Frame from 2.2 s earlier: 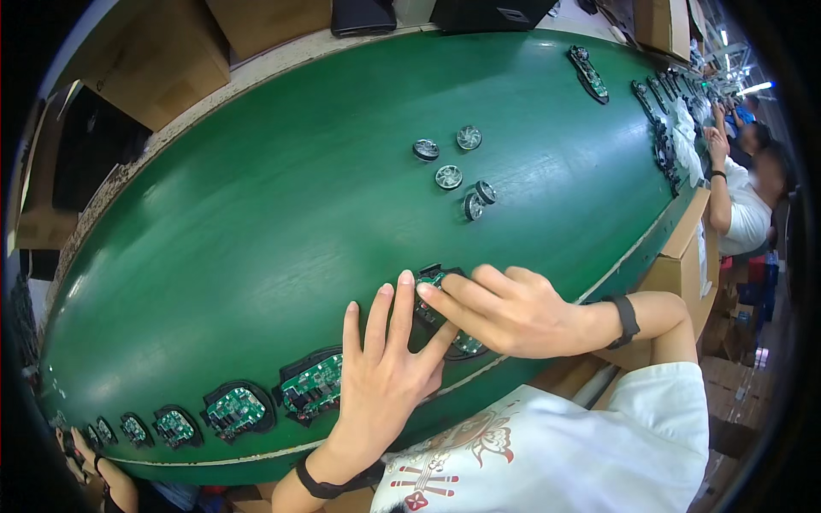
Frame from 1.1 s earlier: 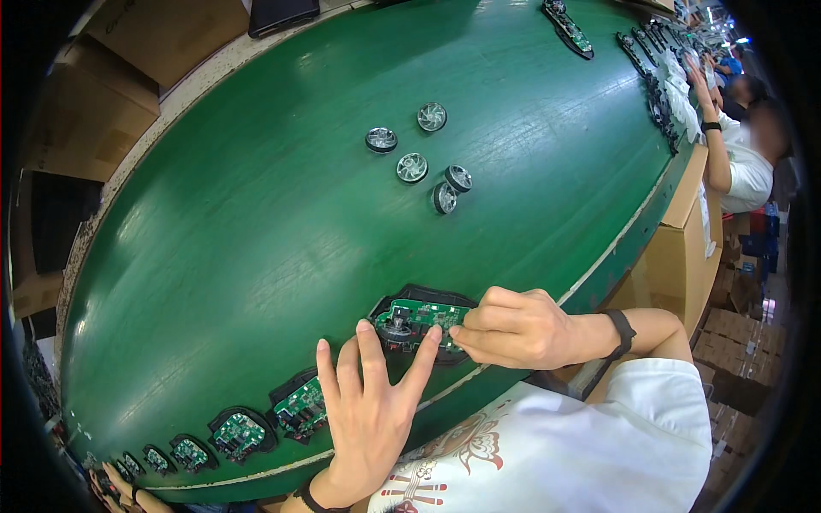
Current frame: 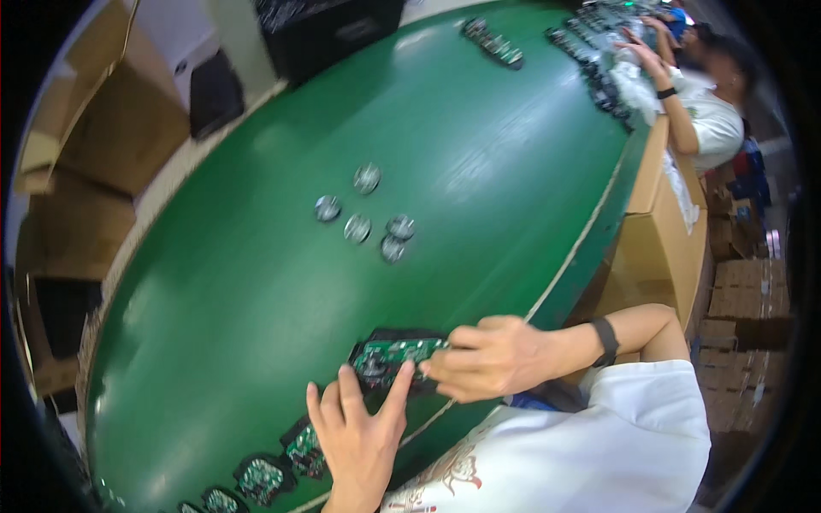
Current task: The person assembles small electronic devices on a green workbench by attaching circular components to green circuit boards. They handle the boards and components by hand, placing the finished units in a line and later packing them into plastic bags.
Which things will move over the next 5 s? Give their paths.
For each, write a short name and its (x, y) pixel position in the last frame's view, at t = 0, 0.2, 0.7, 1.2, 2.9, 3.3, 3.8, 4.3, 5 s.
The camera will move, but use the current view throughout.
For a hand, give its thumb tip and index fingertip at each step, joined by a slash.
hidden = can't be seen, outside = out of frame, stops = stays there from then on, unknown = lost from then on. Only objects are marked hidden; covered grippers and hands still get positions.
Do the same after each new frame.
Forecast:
black mouse base with green circuit board: (400, 359) (409, 360) (487, 97) (477, 68) stops
black mouse base with green circuit board: (308, 446) (308, 446) (324, 432) (334, 428) (350, 399) (341, 415) (340, 415) (347, 408) (331, 415)
round spoked scroll wheel: (327, 208) (327, 208) (327, 208) (327, 208) (298, 335) (297, 339) (316, 414) (319, 411) (323, 399)
left hand: (388, 406)/(408, 366) (383, 431)/(361, 384) (344, 461)/(313, 427) (349, 461)/(321, 424) (379, 428)/(368, 392) (356, 439)/(356, 404) (357, 433)/(357, 397) (370, 426)/(364, 398) (364, 426)/(359, 397)
right hand: (444, 382)/(424, 364) (448, 380)/(426, 355) (491, 138)/(491, 113) (541, 60)/(546, 45) (323, 338)/(293, 331) (326, 341)/(286, 343) (339, 409)/(313, 394) (344, 402)/(314, 386) (377, 396)/(326, 388)

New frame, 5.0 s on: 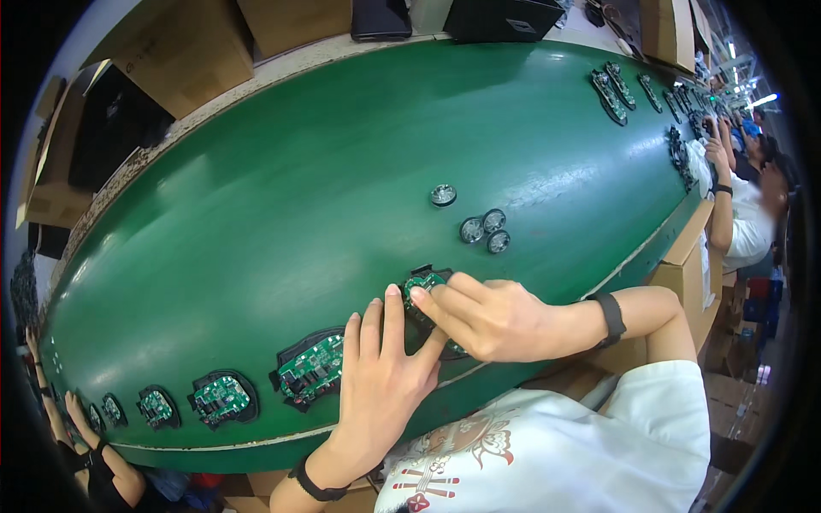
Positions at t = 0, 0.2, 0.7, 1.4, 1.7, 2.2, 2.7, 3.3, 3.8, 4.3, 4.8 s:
black mouse base with green circuit board: (436, 312) (441, 307) (443, 306) (436, 302) (439, 299) (446, 300) (415, 115) (564, 103) stops
black mouse base with green circuit board: (313, 367) (313, 367) (313, 367) (313, 367) (313, 367) (341, 359) (347, 342) (376, 329) (395, 324) (414, 332) (419, 332)
round spoked scroll wheel: (472, 230) (472, 230) (472, 230) (472, 230) (472, 230) (472, 230) (472, 230) (472, 230) (427, 226) (400, 263) hidden
left hand: (423, 353)/(441, 315) (427, 362)/(443, 324) (426, 363)/(445, 323) (398, 357)/(441, 318) (400, 353)/(444, 314) (355, 394)/(342, 327) (335, 385)/(344, 331) (362, 350)/(391, 309) (395, 381)/(411, 326) (389, 375)/(412, 334) (394, 368)/(415, 328)
right hand: (462, 319)/(425, 289) (464, 325)/(439, 303) (460, 311)/(424, 279) (471, 334)/(469, 317) (478, 331)/(470, 317) (482, 348)/(456, 313) (445, 164)/(433, 124) (516, 203)/(515, 150) (430, 246)/(412, 216) (412, 272)/(385, 256) (428, 324)/(380, 305)

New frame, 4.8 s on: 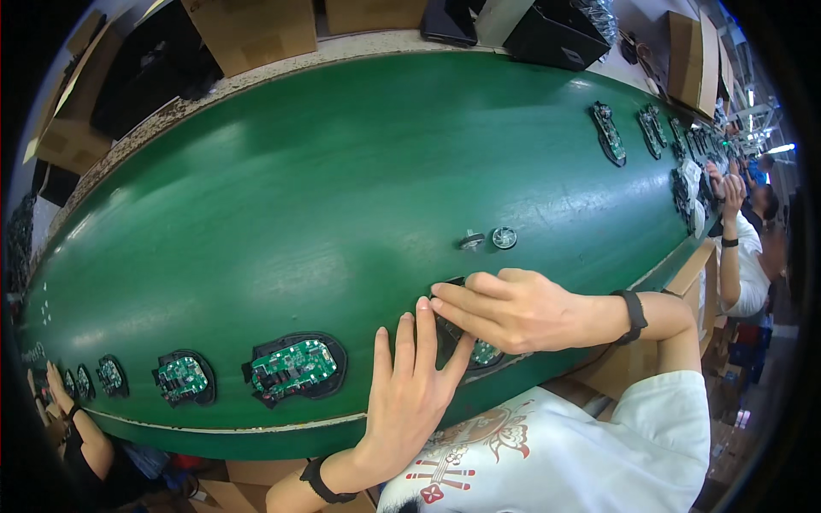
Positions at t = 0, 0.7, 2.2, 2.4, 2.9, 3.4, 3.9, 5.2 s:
black mouse base with green circuit board: (467, 328) (473, 321) (448, 303) (448, 302) (451, 302) (458, 297) (442, 167) (573, 134)
black mouse base with green circuit board: (296, 367) (296, 367) (296, 367) (296, 367) (296, 367) (296, 367) (345, 347) (416, 331)
round spoked scroll wheel: (471, 241) (471, 241) (471, 241) (471, 241) (471, 241) (471, 241) hidden (436, 236)
left hand: (437, 362)/(465, 323) (443, 358)/(469, 322) (406, 361)/(445, 322) (405, 359)/(447, 322) (404, 363)/(448, 323) (408, 364)/(457, 319) (333, 391)/(345, 327) (405, 383)/(442, 338)
right hand: (479, 321)/(441, 299) (488, 317)/(459, 291) (480, 331)/(478, 314) (480, 332)/(476, 316) (484, 327)/(477, 318) (497, 333)/(490, 311) (460, 220)/(458, 192) (461, 265)/(438, 223)

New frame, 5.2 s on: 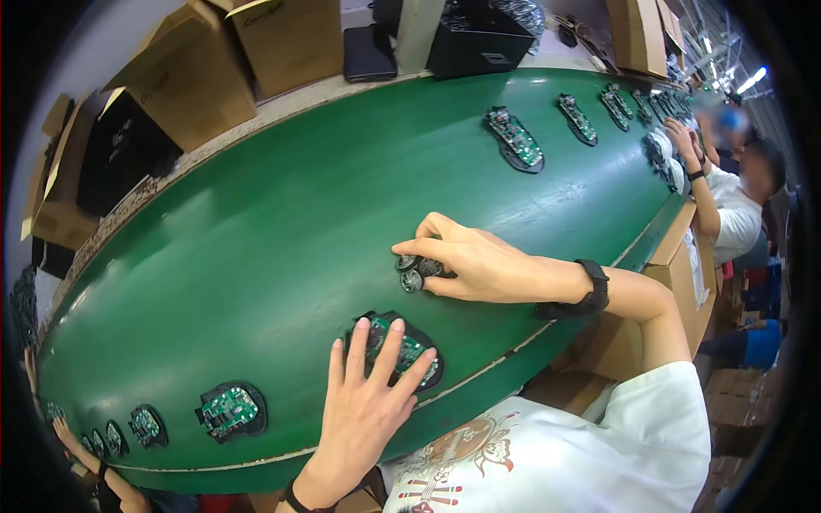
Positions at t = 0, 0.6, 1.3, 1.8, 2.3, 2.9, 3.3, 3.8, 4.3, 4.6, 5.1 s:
black mouse base with green circuit board: (398, 351) (404, 345) (400, 344) (399, 336) (403, 333) (399, 335) (398, 332) (408, 336) (365, 271) (436, 167) (474, 157)
black mouse base with green circuit board: (232, 410) (232, 410) (232, 410) (232, 410) (232, 410) (232, 410) (232, 410) (232, 410) (266, 394) (266, 396) (350, 353)
round spoked scroll wheel: (407, 262) (407, 267) (387, 338) (398, 332) (389, 342) (379, 352) (379, 352) hidden hidden hidden hidden
round spoked scroll wheel: (430, 267) (430, 267) (430, 267) (430, 267) (430, 267) (430, 267) (430, 267) (430, 267) (430, 267) (430, 267) (440, 253)
left hand: (404, 402)/(428, 354) (395, 397)/(410, 351) (393, 382)/(407, 347) (396, 379)/(416, 339) (405, 376)/(414, 339) (378, 392)/(410, 349) (379, 391)/(414, 349) (396, 394)/(411, 347) (297, 418)/(263, 374) (293, 421)/(266, 382) (337, 377)/(354, 343)
right hand: (433, 284)/(403, 250) (408, 282)/(392, 257) (402, 343)/(375, 314) (431, 340)/(392, 315) (433, 336)/(398, 319) (455, 353)/(448, 340) (445, 356)/(436, 345) (458, 365)/(445, 347) (404, 295)/(400, 282) (436, 214)/(445, 194) (443, 291)/(429, 235)

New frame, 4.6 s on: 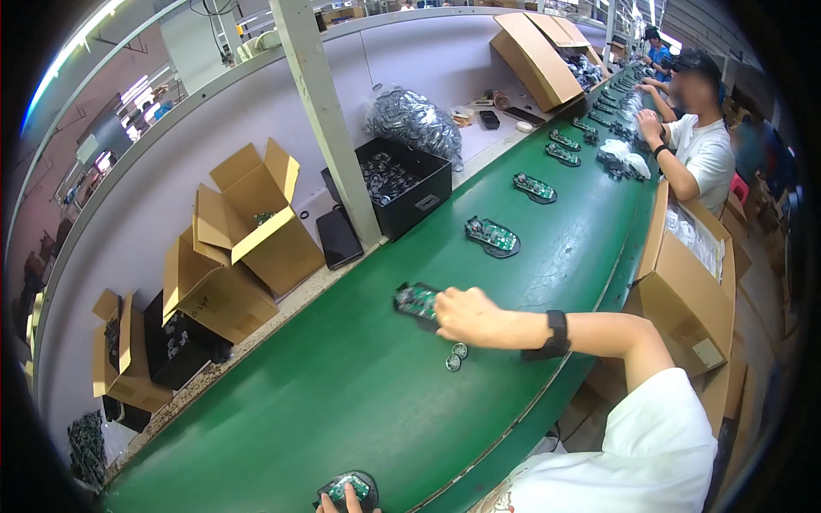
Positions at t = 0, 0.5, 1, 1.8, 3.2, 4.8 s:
black mouse base with green circuit board: (425, 305) (441, 286) stops
black mouse base with green circuit board: (348, 494) (397, 452) (427, 440) (439, 430) (458, 421) (458, 417)
round spoked scroll wheel: (459, 350) (457, 351) (455, 352) (441, 414) (435, 406) hidden
left hand: outside/(347, 490) (400, 473)/(407, 447) (435, 472)/(435, 439) (438, 475)/(449, 444) (460, 456)/(459, 420) (459, 448)/(459, 415)
right hand: (442, 336)/(443, 318) (462, 391)/(437, 356) (466, 358)/(439, 349) (448, 426)/(429, 410) (444, 407)/(425, 396) (461, 407)/(454, 398)

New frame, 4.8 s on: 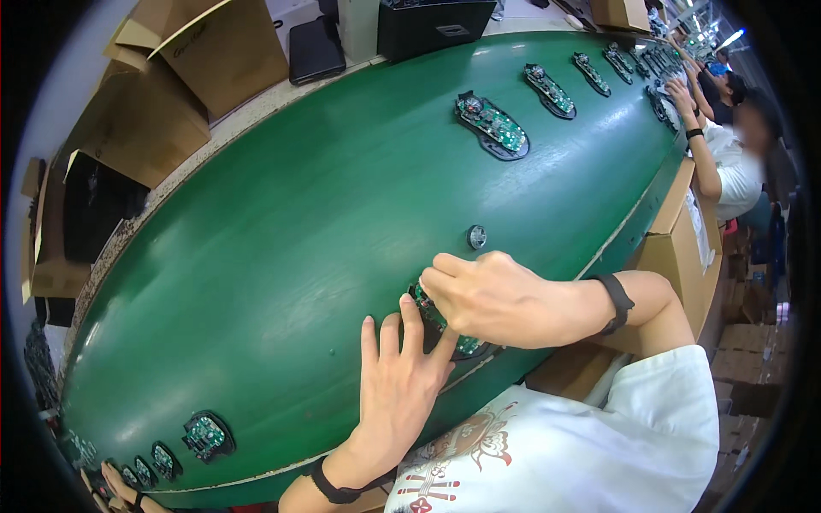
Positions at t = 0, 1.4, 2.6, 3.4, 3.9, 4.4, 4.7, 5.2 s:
black mouse base with green circuit board: (452, 321) (427, 332) (427, 320) (423, 154) stops
black mouse base with green circuit board: (208, 436) (208, 436) (208, 436) (292, 356) (392, 348) (412, 337) stops
round spoked scroll wheel: (477, 237) (477, 237) (477, 237) (496, 218) (452, 275) (361, 328) (362, 324) hidden
left hand: (440, 360)/(453, 318) (394, 384)/(436, 339) (266, 411)/(215, 371) (328, 403)/(303, 352) (379, 403)/(386, 346) (385, 382)/(384, 346) (380, 378)/(389, 340) (377, 371)/(392, 337)
right hand: (461, 309)/(455, 295) (470, 349)/(469, 337) (473, 351)/(452, 338) (497, 237)/(486, 208) (462, 300)/(446, 267) (381, 344)/(362, 314) (386, 329)/(361, 306) (391, 321)/(360, 297)

